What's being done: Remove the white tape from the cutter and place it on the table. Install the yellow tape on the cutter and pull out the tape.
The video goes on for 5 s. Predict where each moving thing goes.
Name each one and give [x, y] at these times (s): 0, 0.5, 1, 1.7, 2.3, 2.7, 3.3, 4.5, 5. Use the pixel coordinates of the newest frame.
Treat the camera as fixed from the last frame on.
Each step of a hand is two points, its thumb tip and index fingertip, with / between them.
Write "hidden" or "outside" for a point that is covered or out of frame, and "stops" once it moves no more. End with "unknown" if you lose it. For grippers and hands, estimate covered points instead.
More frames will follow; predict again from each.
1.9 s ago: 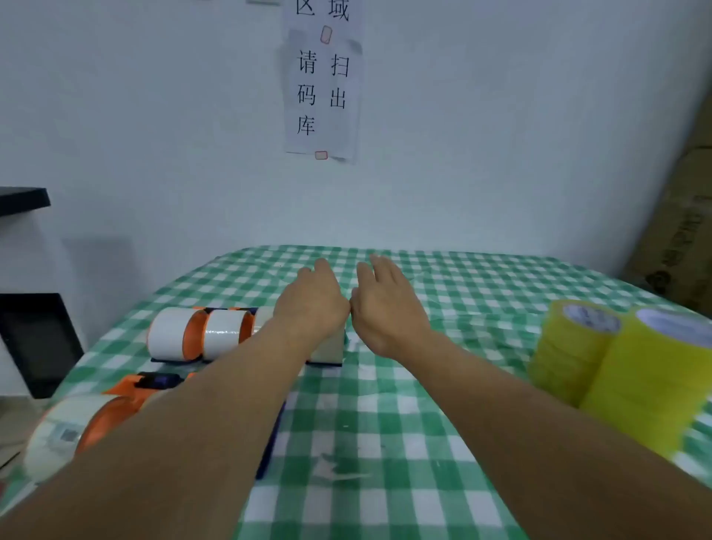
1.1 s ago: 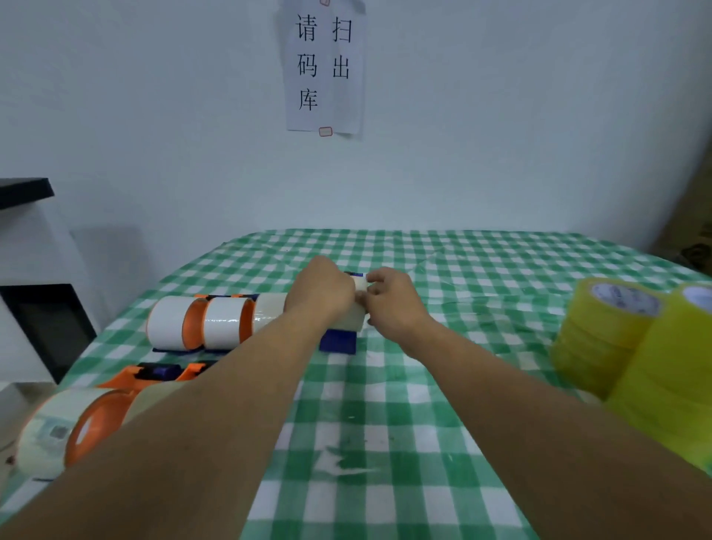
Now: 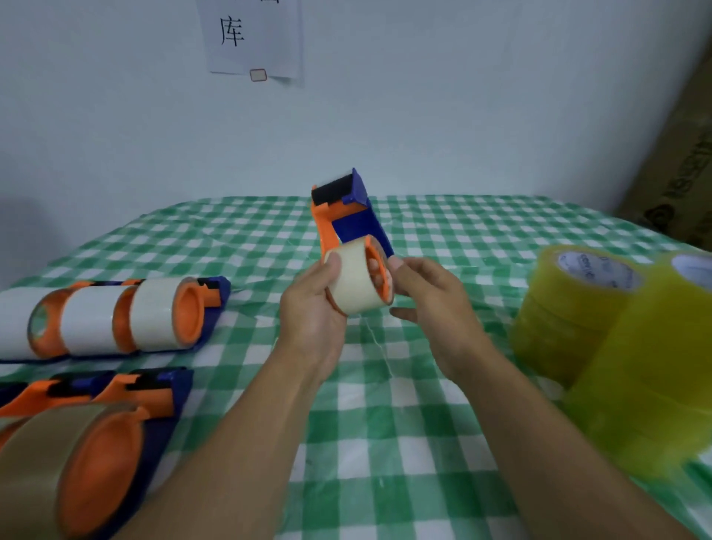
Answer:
orange and blue tape cutter: [347, 228] [360, 248] [344, 250] [353, 258] [342, 253] [335, 262] [325, 268] [346, 274] [350, 268]
white tape roll: [359, 275] [360, 305] [346, 306] [349, 308] [354, 306] [362, 305] [381, 294] [436, 298] [447, 304]
left hand: [339, 257]/[367, 250] [346, 281]/[377, 286] [341, 286]/[361, 286] [322, 265]/[351, 280] [314, 260]/[341, 287] [307, 262]/[330, 294] [300, 264]/[335, 291] [341, 285]/[355, 279] [342, 277]/[364, 272]
right hand: [392, 258]/[381, 271] [376, 262]/[363, 296] [359, 267]/[355, 296] [349, 296]/[347, 297] [364, 288]/[355, 296] [366, 311]/[364, 274] [386, 295]/[389, 259] [426, 304]/[462, 267] [428, 274]/[458, 242]

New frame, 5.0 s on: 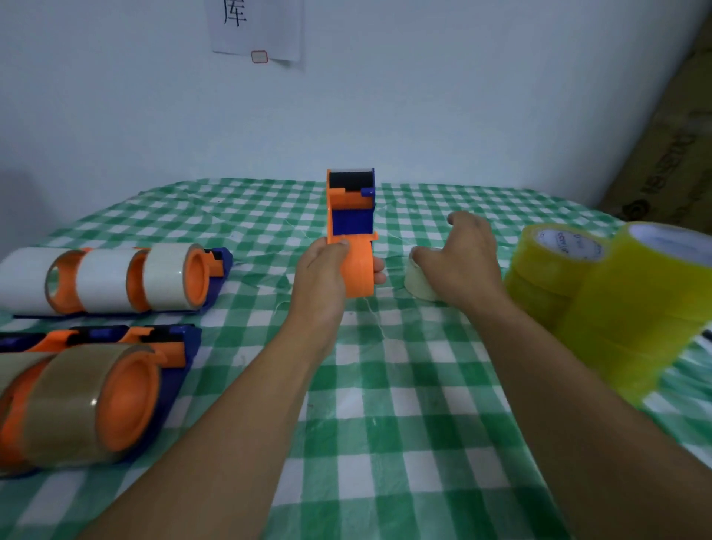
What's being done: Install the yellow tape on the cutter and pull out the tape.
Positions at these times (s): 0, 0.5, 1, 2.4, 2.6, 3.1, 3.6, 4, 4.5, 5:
orange and blue tape cutter: [352, 232] [390, 198] [392, 197] [312, 226] [310, 224] [297, 217] [317, 227] [328, 229] [343, 230] [312, 220]
yellow tape roll: [663, 261] [663, 261] [605, 273] [366, 261] [362, 265] [362, 263] [368, 261] [365, 275] [358, 280] [335, 256]
left hand: [343, 242]/[363, 238] [381, 205]/[406, 204] [382, 203]/[403, 205] [342, 240]/[338, 231] [345, 244]/[334, 232] [334, 241]/[324, 226] [323, 237]/[332, 234] [327, 235]/[339, 245] [327, 234]/[350, 245] [349, 246]/[343, 235]
right hand: [420, 245]/[449, 218] [558, 207]/[555, 189] [573, 226]/[585, 215] [356, 233]/[371, 205] [353, 232]/[370, 211] [354, 256]/[354, 234] [363, 224]/[363, 236] [361, 224]/[352, 264] [354, 229]/[337, 263] [366, 239]/[333, 272]

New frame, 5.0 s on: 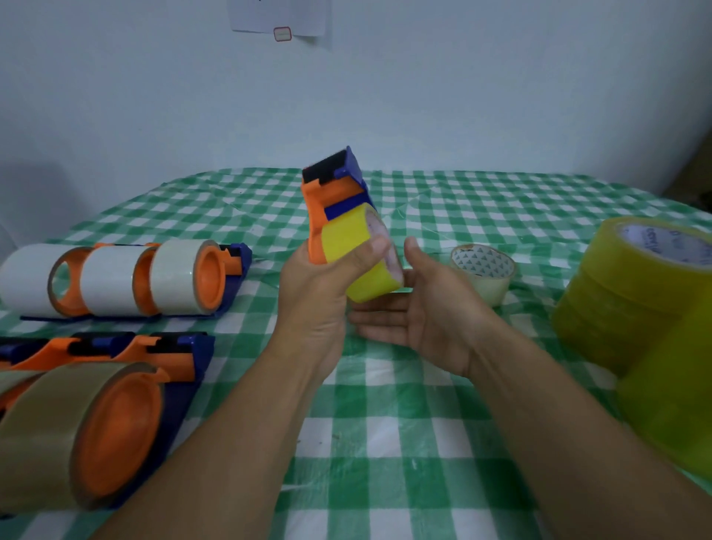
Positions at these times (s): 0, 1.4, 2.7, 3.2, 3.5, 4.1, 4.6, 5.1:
orange and blue tape cutter: [339, 214] [367, 226] [385, 224] [385, 231] [385, 229] [383, 228] [387, 237] [382, 239]
yellow tape roll: [363, 253] [366, 273] [377, 277] [376, 289] [380, 287] [381, 289] stops
left hand: [384, 246]/[376, 232] [340, 233]/[383, 244] [358, 248]/[382, 265] [354, 256]/[387, 267] [356, 257]/[387, 265] [361, 258]/[368, 287] [385, 265]/[389, 277] [381, 268]/[386, 279]
right hand: [402, 236]/[363, 273] [367, 292]/[364, 259] [382, 289]/[382, 237] [381, 250]/[380, 262] [379, 247]/[378, 255] [389, 242]/[385, 257] [406, 236]/[400, 249] [401, 235]/[396, 247]

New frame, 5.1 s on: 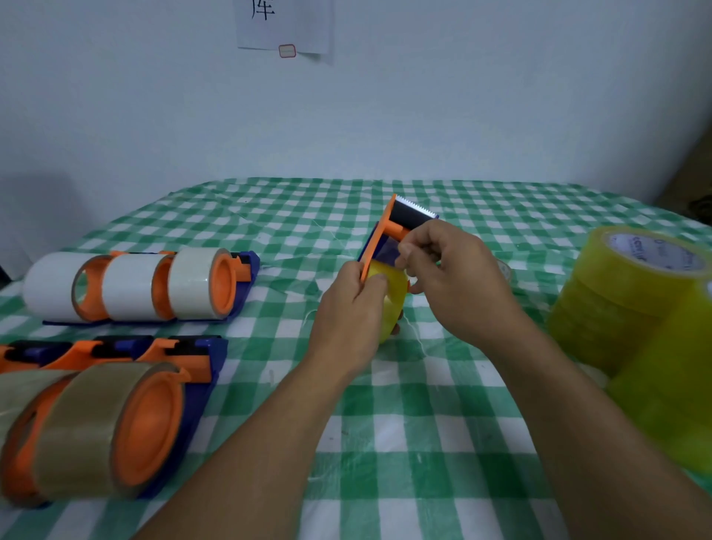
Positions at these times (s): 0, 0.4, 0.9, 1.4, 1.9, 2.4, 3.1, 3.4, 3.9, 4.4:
orange and blue tape cutter: [387, 247] [388, 248] [394, 249] [396, 246] [399, 243] [395, 245] [396, 249] [390, 256] [375, 254] [371, 253]
yellow tape roll: [388, 298] [390, 296] [397, 301] [401, 298] [404, 296] [392, 296] [390, 297] [384, 305] [372, 302] [372, 301]
left hand: [386, 275]/[391, 285] [376, 271]/[376, 290] [388, 271]/[391, 281] [384, 266]/[388, 282] [400, 264]/[402, 277] [397, 264]/[396, 275] [396, 300]/[398, 282] [382, 255]/[404, 276] [362, 229]/[397, 277] [372, 234]/[397, 275]
right hand: [405, 244]/[400, 255] [402, 245]/[402, 255] [416, 235]/[412, 244] [419, 235]/[419, 242] [432, 215]/[426, 224] [416, 190]/[419, 198] [422, 176]/[420, 188] [400, 180]/[404, 194] [376, 182]/[376, 193] [387, 190]/[391, 207]

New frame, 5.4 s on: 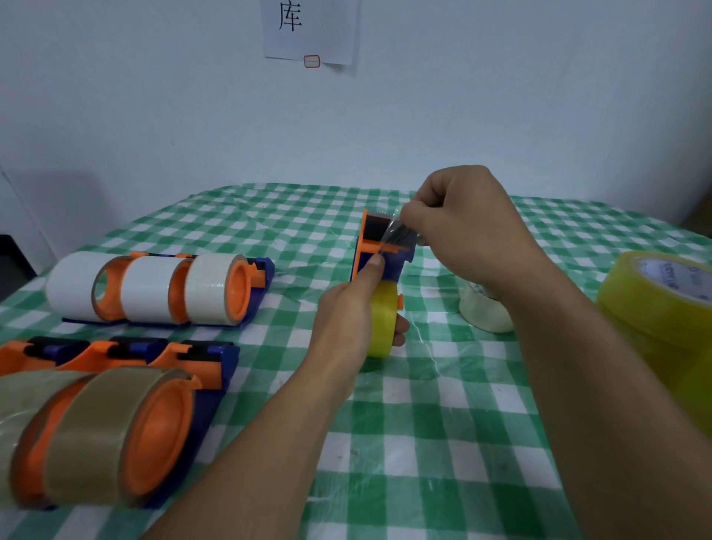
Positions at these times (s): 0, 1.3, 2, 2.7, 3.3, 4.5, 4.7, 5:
orange and blue tape cutter: [383, 268] [383, 271] [384, 272] [398, 271] [413, 275] [453, 294] [454, 290] [443, 282]
yellow tape roll: [380, 318] [383, 321] [381, 325] [393, 321] [401, 325] [445, 346] [450, 340] [451, 333]
left hand: [386, 256]/[402, 293] [403, 264]/[405, 293] [405, 267]/[404, 300] [423, 291]/[418, 302] [435, 294]/[426, 314] [409, 337]/[454, 328] [420, 346]/[457, 325] [425, 323]/[421, 314]
right hand: [409, 210]/[417, 226] [390, 199]/[406, 219] [393, 200]/[410, 219] [428, 191]/[429, 207] [449, 176]/[454, 196] [461, 162]/[470, 185] stops

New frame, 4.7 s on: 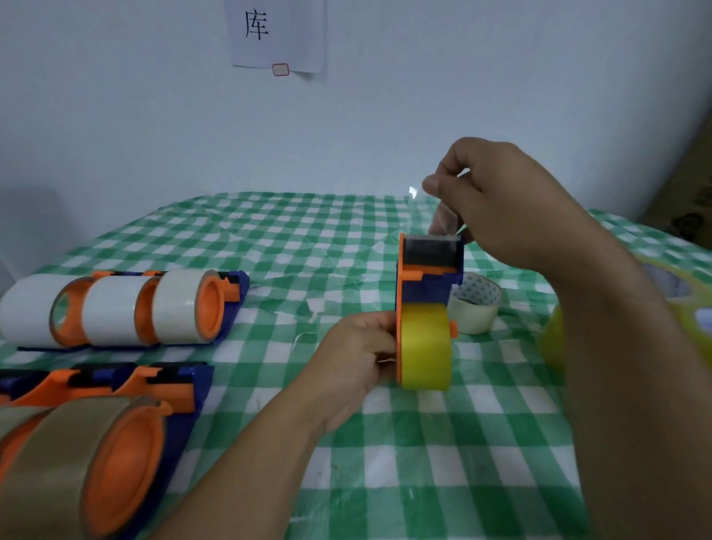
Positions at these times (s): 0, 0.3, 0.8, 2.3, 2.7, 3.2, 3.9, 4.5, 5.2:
orange and blue tape cutter: [427, 296] [416, 289] [407, 305] [401, 311] [394, 297] [391, 296] [394, 293] [364, 269] [386, 262]
yellow tape roll: [425, 346] [426, 339] [412, 360] [388, 370] [391, 357] [392, 351] [399, 348] [378, 312] [400, 273]
left hand: [396, 354]/[431, 331] [401, 331]/[396, 322] [401, 336]/[405, 302] [403, 325]/[409, 309] [404, 322]/[402, 295] [383, 323]/[401, 303] [383, 329]/[397, 299] [361, 313]/[381, 298] [386, 289]/[392, 285]
right hand: [429, 174]/[438, 194] [430, 171]/[437, 192] [417, 183]/[428, 205] [405, 209]/[413, 192] [382, 227]/[377, 221] [381, 238]/[379, 234] [386, 241]/[377, 235] [418, 230]/[420, 226] [427, 211]/[434, 207]

